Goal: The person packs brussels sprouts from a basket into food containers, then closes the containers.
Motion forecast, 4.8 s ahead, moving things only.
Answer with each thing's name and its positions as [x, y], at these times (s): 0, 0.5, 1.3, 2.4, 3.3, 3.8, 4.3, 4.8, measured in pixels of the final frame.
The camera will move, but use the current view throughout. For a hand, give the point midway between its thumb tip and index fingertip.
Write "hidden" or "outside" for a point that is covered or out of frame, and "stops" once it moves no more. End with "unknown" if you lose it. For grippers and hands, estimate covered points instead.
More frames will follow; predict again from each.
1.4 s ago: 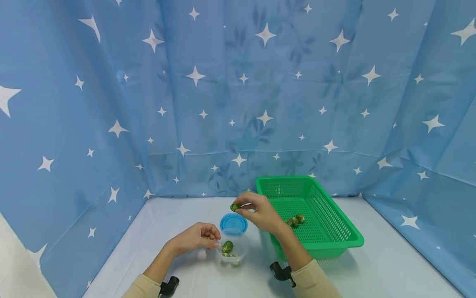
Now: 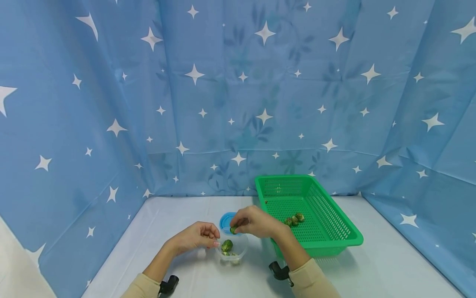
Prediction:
small dark green brussels sprout: [234, 229] [239, 249] stops
right hand: [236, 232] [238, 237] [239, 225] [243, 210] [261, 191] [270, 186] [273, 187] [279, 188]

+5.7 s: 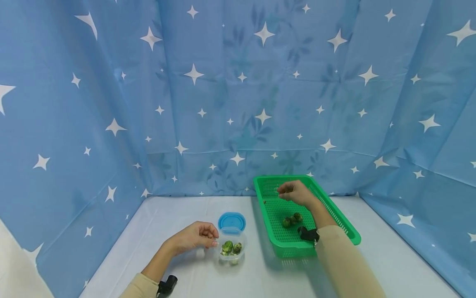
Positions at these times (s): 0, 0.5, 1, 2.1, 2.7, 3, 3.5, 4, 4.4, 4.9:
round green brussels sprout: [286, 222] [286, 222] [286, 222] [285, 222] [285, 221] [283, 219] [280, 212] [277, 203] [274, 195] [270, 180]
right hand: [283, 195] [283, 202] [286, 214] [287, 219] [287, 219] [285, 217] [281, 209] [281, 202] [278, 193] [275, 179]

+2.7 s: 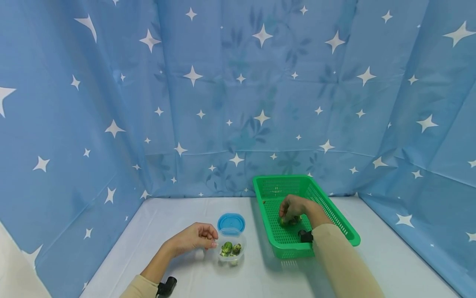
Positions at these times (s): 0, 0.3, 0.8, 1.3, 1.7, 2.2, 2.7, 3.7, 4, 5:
round green brussels sprout: [284, 222] [283, 219] [279, 212] [276, 204] [273, 195] [269, 180] [263, 169] [247, 181] [246, 188] [238, 202]
right hand: [286, 220] [284, 217] [281, 210] [280, 202] [278, 194] [274, 179] [269, 170] [255, 183] [255, 189] [245, 202]

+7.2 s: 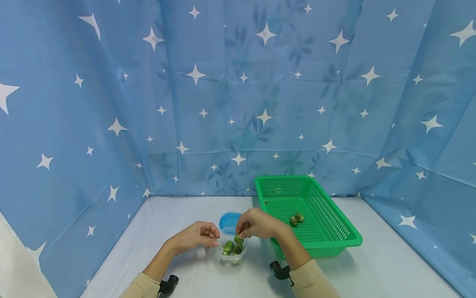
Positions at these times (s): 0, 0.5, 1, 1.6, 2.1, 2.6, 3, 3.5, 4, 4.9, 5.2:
round green brussels sprout: [239, 239] [240, 243] [240, 247] stops
right hand: [241, 238] [242, 242] [242, 246] [241, 248] [241, 248] [241, 248] [240, 246] [240, 231] [242, 224] [253, 201] [252, 199]

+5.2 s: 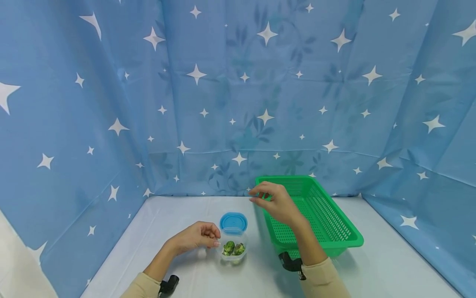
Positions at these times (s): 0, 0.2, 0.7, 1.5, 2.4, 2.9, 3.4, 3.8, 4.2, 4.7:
right hand: [253, 199] [255, 195] [263, 187] [277, 179] [290, 185] [292, 199] [294, 210] [296, 215] [297, 218] [298, 220]

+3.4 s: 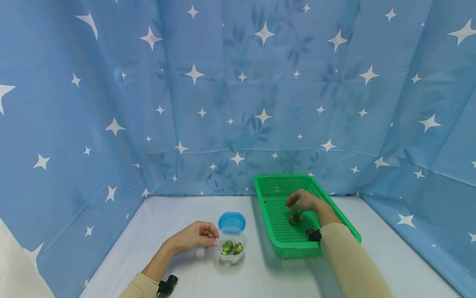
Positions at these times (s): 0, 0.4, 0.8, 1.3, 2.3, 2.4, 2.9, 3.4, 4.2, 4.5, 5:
yellowish green brussels sprout: [293, 219] [293, 219] [293, 219] [293, 221] [291, 221] [291, 221] [287, 217] [284, 213] [278, 200] [275, 193] [269, 181]
right hand: [292, 210] [294, 214] [296, 217] [296, 220] [294, 220] [294, 220] [291, 216] [289, 211] [284, 198] [280, 191] [275, 179]

